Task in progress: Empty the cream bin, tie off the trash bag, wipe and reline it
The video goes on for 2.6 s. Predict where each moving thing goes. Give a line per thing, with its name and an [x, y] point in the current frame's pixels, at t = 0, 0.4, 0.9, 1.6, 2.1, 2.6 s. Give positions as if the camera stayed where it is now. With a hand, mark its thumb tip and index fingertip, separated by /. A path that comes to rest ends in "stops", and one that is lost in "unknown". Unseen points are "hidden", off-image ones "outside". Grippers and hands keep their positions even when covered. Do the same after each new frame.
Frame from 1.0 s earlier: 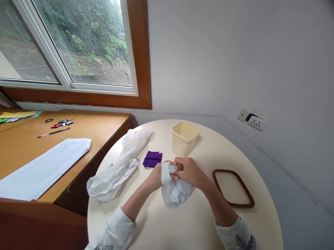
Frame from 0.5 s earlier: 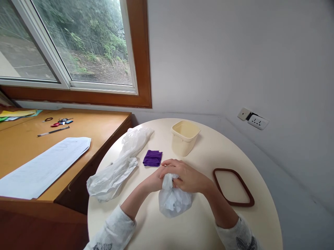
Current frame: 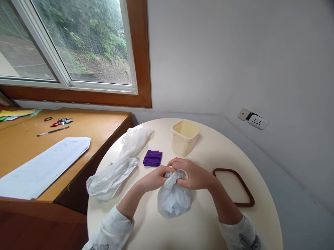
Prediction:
small filled white trash bag: [174, 199] [167, 182] [167, 180] [173, 184] [175, 183] [179, 181]
left hand: [178, 182]/[171, 185] [168, 162]/[172, 164] [164, 155]/[167, 158] [177, 169]/[181, 162] [176, 168]/[177, 171] [174, 166]/[175, 170]
right hand: [179, 180]/[176, 178] [178, 175]/[178, 175] [168, 171]/[172, 162] [172, 164]/[173, 162] [183, 152]/[186, 156] [184, 156]/[183, 153]

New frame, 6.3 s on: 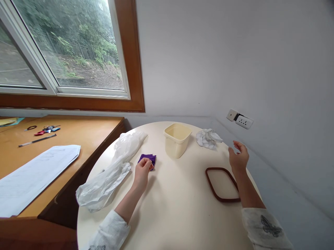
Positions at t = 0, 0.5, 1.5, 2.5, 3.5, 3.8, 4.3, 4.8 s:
cream plastic bin: [177, 140] [177, 140] [177, 140] [174, 145] stops
left hand: [152, 161]/[150, 165] [152, 161]/[150, 164] [148, 174]/[143, 179] [147, 176]/[141, 181] [147, 175]/[142, 181] [147, 175]/[141, 181] [148, 172]/[151, 162] [146, 168]/[151, 166]
right hand: [231, 148]/[234, 141] [224, 150]/[222, 145] [196, 147]/[193, 139] [178, 147]/[176, 140] [175, 150]/[175, 150] [175, 151]/[173, 148] [192, 158]/[189, 154] [179, 181]/[173, 182]

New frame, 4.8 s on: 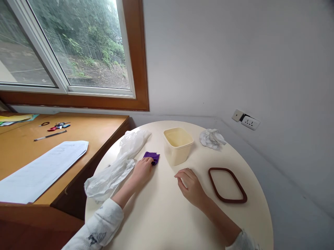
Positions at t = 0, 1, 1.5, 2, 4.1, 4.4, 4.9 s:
cream plastic bin: [178, 146] [178, 146] [178, 145] [180, 147] [185, 160] stops
purple cloth: [152, 158] [176, 184] [202, 146] [201, 152] [177, 157] [177, 162] [176, 175]
left hand: [150, 164]/[155, 163] [168, 174]/[169, 178] [174, 151]/[163, 132] [178, 164]/[169, 134] [183, 180]/[174, 150] stops
right hand: [181, 179]/[175, 179] [176, 178]/[176, 178] [203, 143]/[203, 140] [203, 146]/[200, 143] [171, 171]/[174, 167] unknown

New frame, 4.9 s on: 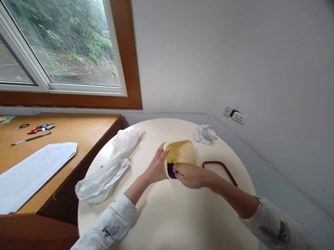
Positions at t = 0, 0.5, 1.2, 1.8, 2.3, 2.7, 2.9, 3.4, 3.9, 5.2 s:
cream plastic bin: [180, 157] [184, 156] [179, 152] [178, 157] [179, 157] [175, 151] [177, 149] [172, 150] [175, 155] [174, 152]
purple cloth: [171, 170] [176, 159] [171, 162] [166, 164] [173, 163] [180, 167] [176, 167] [166, 163] [167, 155] [169, 166]
left hand: [177, 177]/[169, 148] [177, 171]/[179, 147] [175, 169]/[159, 145] [173, 169]/[163, 146] [175, 169]/[167, 145] [170, 167]/[166, 137] [167, 163]/[162, 137] [167, 163]/[156, 141] [167, 165]/[161, 145] [170, 166]/[158, 144]
right hand: [177, 172]/[178, 179] [175, 169]/[174, 170] [165, 163]/[164, 162] [166, 170]/[166, 168] [179, 170]/[177, 172] [188, 173]/[175, 166] [180, 169]/[172, 163] [164, 164]/[164, 170] [167, 166]/[168, 166] [171, 169]/[169, 173]

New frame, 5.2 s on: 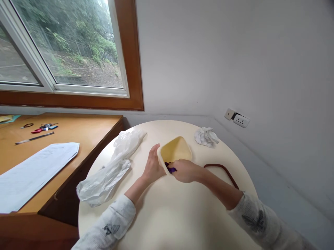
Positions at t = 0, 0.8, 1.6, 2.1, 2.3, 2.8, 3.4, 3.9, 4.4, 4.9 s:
cream plastic bin: [175, 154] [177, 154] [167, 142] stops
purple cloth: [171, 168] [180, 167] [212, 172] [206, 174] [199, 176] [178, 194] [174, 200] [167, 192] [169, 204] [170, 196]
brown bin rim ring: [221, 180] [221, 180] [223, 180] [220, 178] [209, 177] [186, 182] [175, 183] [176, 178] [166, 183] [168, 182]
left hand: [171, 168]/[160, 146] [172, 169]/[165, 143] [167, 150]/[154, 132] [150, 159]/[147, 153] [165, 166]/[166, 169] [174, 169]/[172, 179] [163, 165]/[159, 174] [165, 168]/[164, 176] [160, 166]/[161, 174] [159, 165]/[160, 167]
right hand: [172, 172]/[171, 175] [188, 169]/[176, 170] [213, 176]/[210, 171] [209, 181]/[205, 168] [204, 183]/[195, 167] [181, 202]/[172, 192] [183, 205]/[175, 210] [174, 197]/[167, 201] [176, 206]/[171, 213] [178, 197]/[173, 203]

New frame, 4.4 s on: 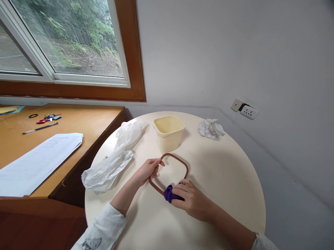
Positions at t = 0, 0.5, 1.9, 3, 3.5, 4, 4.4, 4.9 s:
cream plastic bin: [169, 133] [169, 133] [169, 133] [169, 133] [169, 133] [171, 129] [173, 125] [179, 127]
purple cloth: [172, 194] [172, 187] [213, 167] [226, 170] stops
brown bin rim ring: [169, 174] [171, 173] [167, 172] [171, 173] [189, 166] [194, 167] [198, 166] [199, 165]
left hand: [162, 157]/[164, 165] [161, 157]/[163, 158] [157, 160]/[159, 154] [163, 159]/[164, 157] [160, 154]/[154, 147] unknown
right hand: [179, 197]/[174, 202] [180, 188]/[175, 193] [215, 160]/[211, 153] [182, 189]/[179, 186] [197, 182]/[193, 183] [204, 181]/[199, 182] [200, 182]/[197, 182] [198, 179]/[195, 181]

